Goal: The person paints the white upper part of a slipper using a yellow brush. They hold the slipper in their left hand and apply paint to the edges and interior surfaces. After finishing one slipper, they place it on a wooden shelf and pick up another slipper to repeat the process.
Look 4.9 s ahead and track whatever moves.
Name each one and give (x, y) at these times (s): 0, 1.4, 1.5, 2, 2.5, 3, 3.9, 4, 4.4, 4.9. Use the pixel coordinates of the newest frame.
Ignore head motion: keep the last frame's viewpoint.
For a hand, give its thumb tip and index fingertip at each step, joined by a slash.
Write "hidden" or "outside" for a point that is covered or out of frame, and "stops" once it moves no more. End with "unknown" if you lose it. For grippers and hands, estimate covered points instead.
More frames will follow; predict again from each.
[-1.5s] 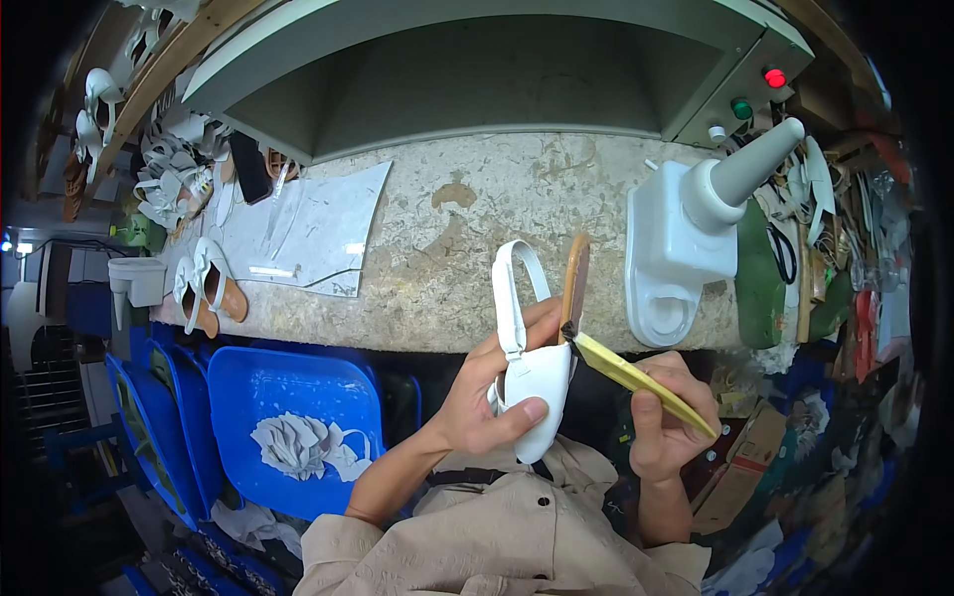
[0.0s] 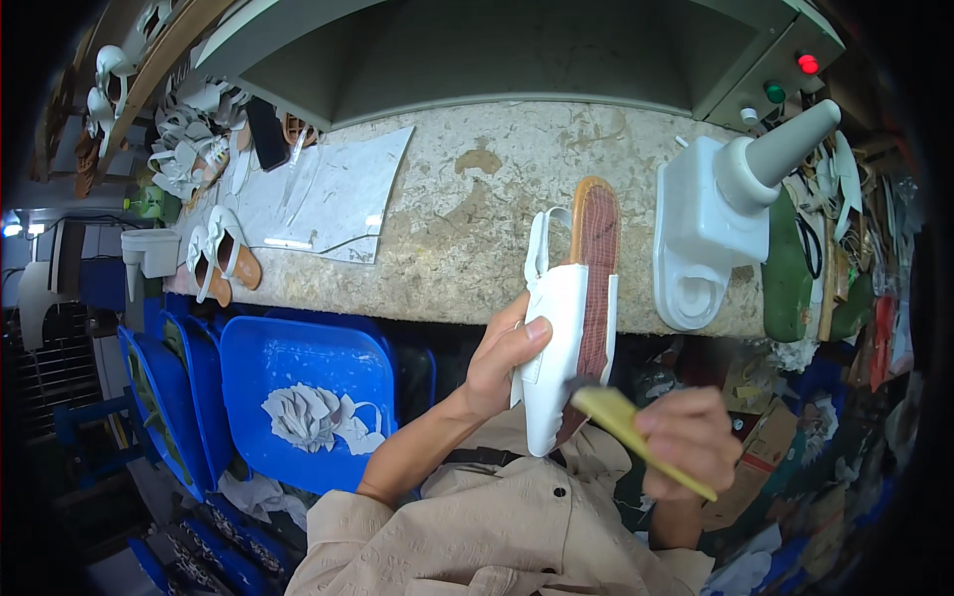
yellow brush: (638, 438) (725, 309) (726, 307) (663, 367) (661, 410) (657, 411) (657, 398) (660, 393) (697, 380) (730, 319)
white slipper with bow: (569, 320) (523, 314) (524, 315) (565, 314) (566, 302) (573, 301) (575, 288) (582, 276) (581, 275) (580, 307)
left hand: (539, 323)/(569, 283) (456, 313)/(504, 271) (450, 326)/(509, 273) (548, 354)/(539, 257) (567, 321)/(549, 242) (576, 297)/(558, 243) (581, 288)/(531, 219) (599, 318)/(534, 216) (581, 327)/(571, 241) (594, 357)/(575, 282)
right hand: (638, 453)/(645, 433) (729, 316)/(726, 301) (726, 312)/(724, 297) (669, 374)/(682, 344) (656, 416)/(677, 404) (649, 436)/(664, 424) (624, 378)/(638, 359) (630, 377)/(643, 360) (665, 375)/(676, 346) (729, 333)/(738, 298)

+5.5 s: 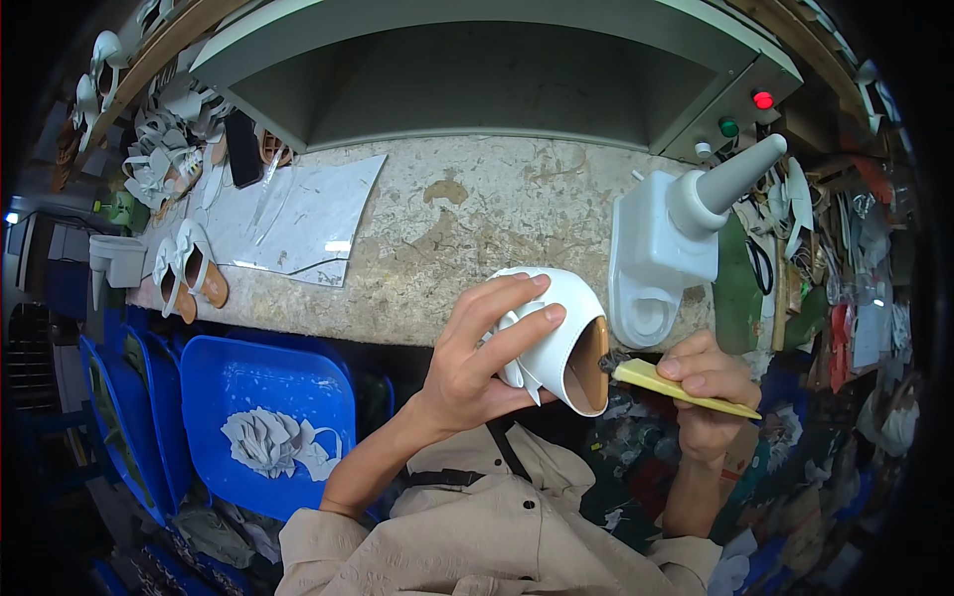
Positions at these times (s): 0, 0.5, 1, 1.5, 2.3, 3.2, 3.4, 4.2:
yellow brush: (680, 389) (680, 403) (702, 370) (673, 395) (622, 436) (599, 442) (591, 428) (608, 378)
white slipper with bow: (555, 338) (558, 340) (563, 341) (556, 345) (558, 339) (539, 343) stops
left hand: (562, 388)/(563, 313) (562, 391)/(567, 308) (560, 390)/(567, 307) (575, 404)/(562, 300) (574, 398)/(556, 307) (502, 311)/(525, 289) (492, 292)/(524, 283) (510, 318)/(515, 286)
right hand: (667, 399)/(682, 383) (686, 418)/(682, 405) (687, 381)/(695, 360) (665, 410)/(682, 381) (607, 462)/(624, 428) (580, 439)/(594, 425) (584, 427)/(594, 415) (601, 382)/(607, 360)

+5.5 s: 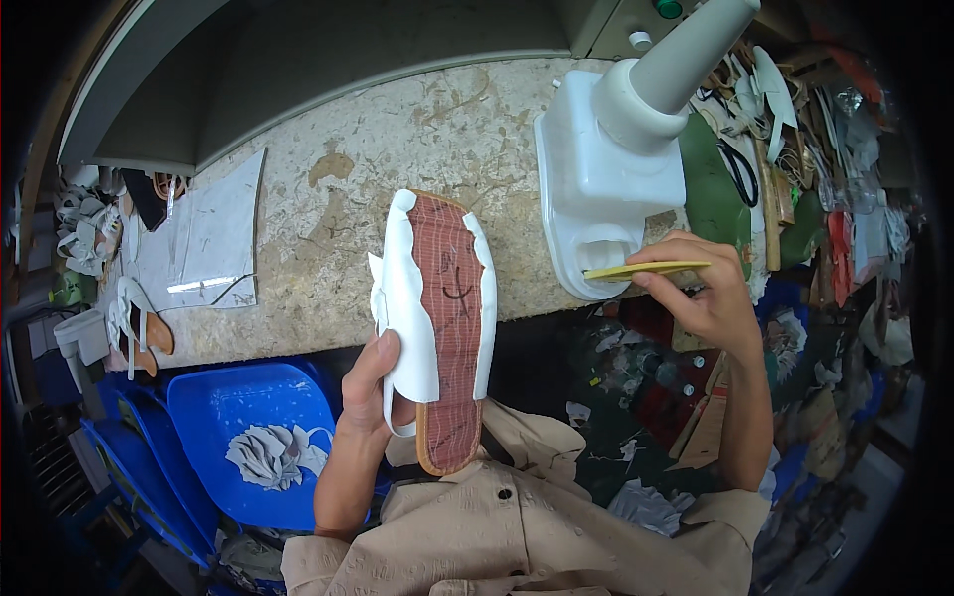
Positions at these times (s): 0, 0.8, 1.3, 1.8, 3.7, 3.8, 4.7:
yellow brush: (644, 270) (583, 349) (569, 419) (602, 378) (583, 394) (587, 394) (587, 291)
white slipper with bow: (437, 325) (459, 305) (449, 291) (453, 286) (446, 215) (444, 214) (432, 256)
left hand: (389, 334)/(417, 295) (459, 328)/(439, 265) (465, 304)/(429, 249) (476, 317)/(421, 239) (445, 177)/(424, 161) (437, 175)/(424, 160) (416, 230)/(424, 187)
right hand: (648, 275)/(641, 256) (581, 359)/(594, 334) (564, 418)/(571, 416) (598, 382)/(613, 355) (588, 413)/(579, 405) (590, 410)/(579, 408) (591, 309)/(588, 270)

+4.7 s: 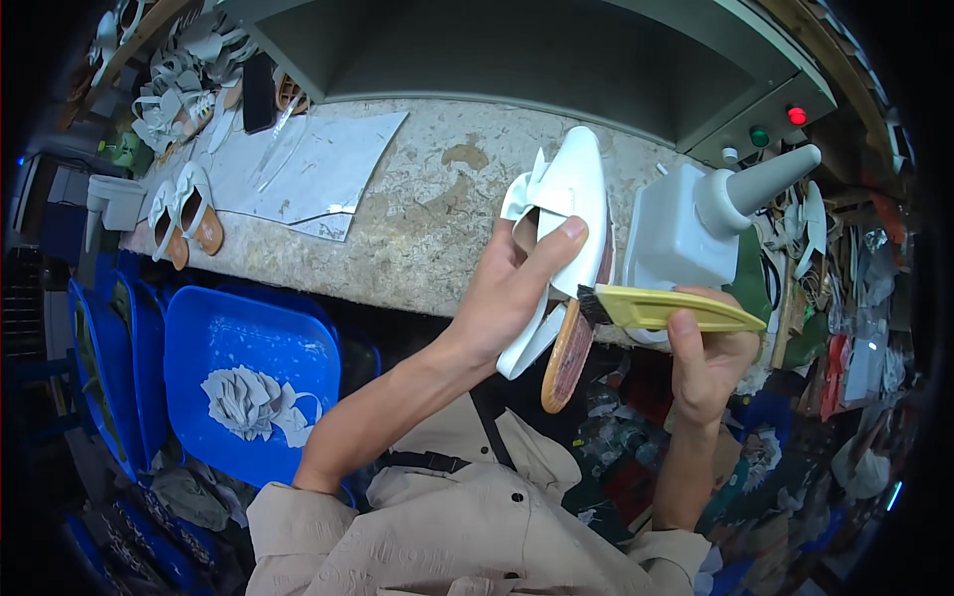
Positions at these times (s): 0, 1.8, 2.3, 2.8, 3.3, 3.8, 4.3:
yellow brush: (671, 310) (698, 257) (636, 253) (655, 263) (689, 311) (690, 333) (668, 341)
white slipper with bow: (563, 253) (248, 197) (168, 40) hidden hidden hidden hidden
white slipper with bow: (200, 209) (200, 209) (200, 209) (200, 209) (200, 209) (200, 209) (272, 176)
left hand: (578, 226)/(564, 203) (217, 199)/(247, 167) (133, 69)/(158, 34) unknown
right hand: (671, 323)/(676, 295) (705, 276)/(700, 247) (637, 257)/(628, 253) (651, 273)/(647, 265) (683, 323)/(680, 316) (699, 343)/(691, 323) (679, 352)/(671, 327)

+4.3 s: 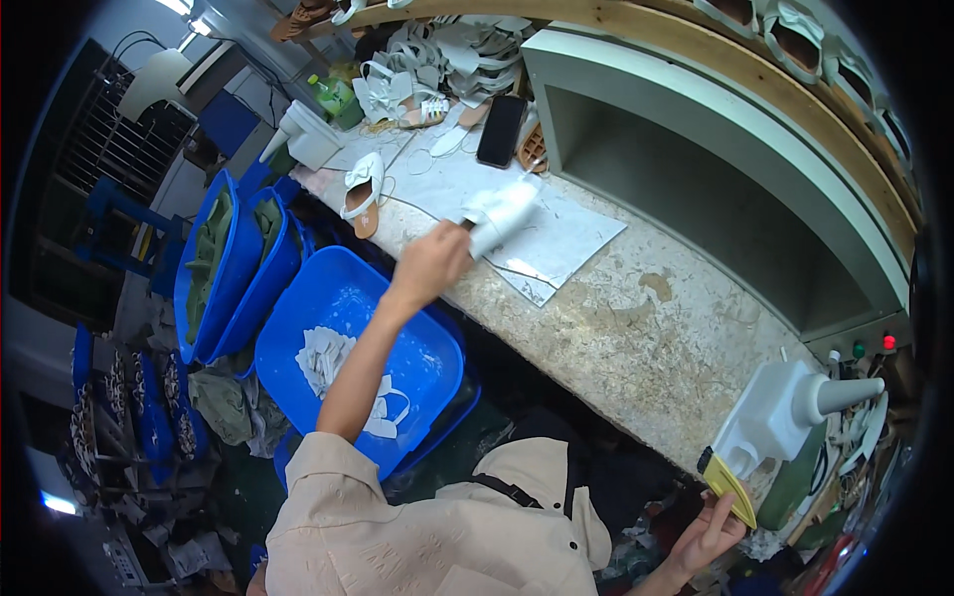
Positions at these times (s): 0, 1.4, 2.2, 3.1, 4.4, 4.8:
yellow brush: (727, 487) (754, 525) (750, 532) (641, 429) (831, 443) (830, 397)
white slipper with bow: (362, 194) (638, 393) (470, 262) (659, 302) (742, 219) (742, 219)
white slipper with bow: (496, 216) (530, 243) stops
left hand: (465, 250)/(463, 245) (629, 439)/(657, 358) (471, 302)/(466, 229) (638, 282)/(669, 288) (737, 334)/(749, 323) (648, 326)/(663, 315)
right hand: (731, 498)/(734, 478) (765, 527)/(761, 515) (765, 533)/(764, 522) (653, 396)/(635, 386) (822, 432)/(821, 433) (821, 355)/(820, 367)

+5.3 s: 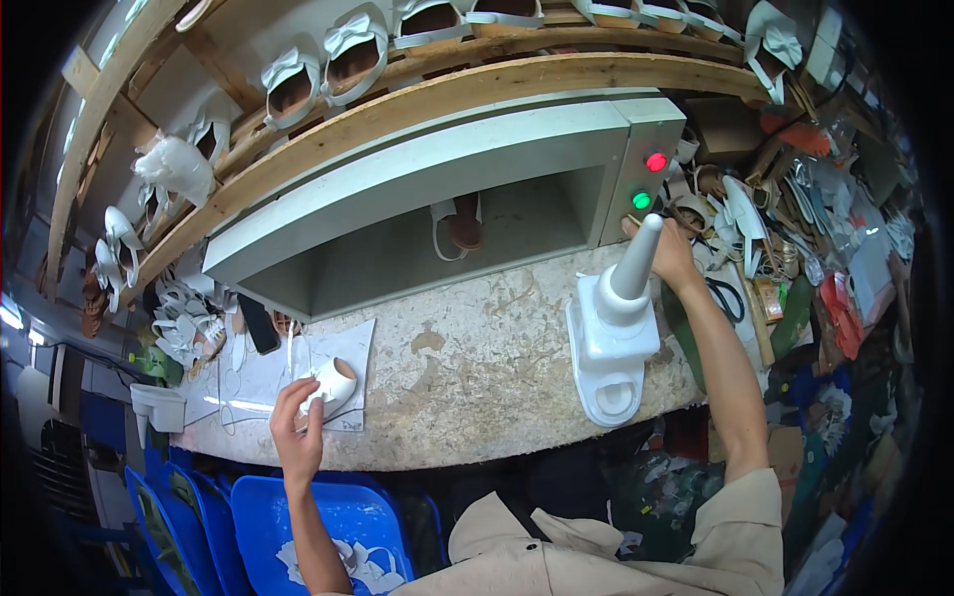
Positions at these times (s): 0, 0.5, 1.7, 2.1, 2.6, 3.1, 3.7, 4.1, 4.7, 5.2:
yellow brush: (634, 222) (695, 257) (688, 412) (647, 401) (645, 386) (570, 405) (603, 409) (597, 438) (603, 436) (574, 442)
white slipper with bow: (326, 390) (322, 392) (451, 454) (446, 442) (457, 445) (484, 445) (499, 436) (504, 438) (509, 450) (501, 447)
left hand: (318, 402)/(316, 388) (333, 416)/(314, 366) (398, 447)/(453, 414) (393, 440)/(448, 407) (415, 453)/(457, 411) (513, 483)/(504, 422) (521, 473)/(517, 424) (523, 482)/(521, 422) (520, 487)/(520, 421) (504, 466)/(506, 414)
right hand: (642, 230)/(647, 233) (675, 268)/(688, 268) (697, 407)/(689, 391) (648, 407)/(647, 393) (641, 389)/(640, 384) (578, 410)/(578, 386) (612, 421)/(618, 400) (596, 447)/(606, 436) (605, 439)/(608, 423) (572, 452)/(581, 432)

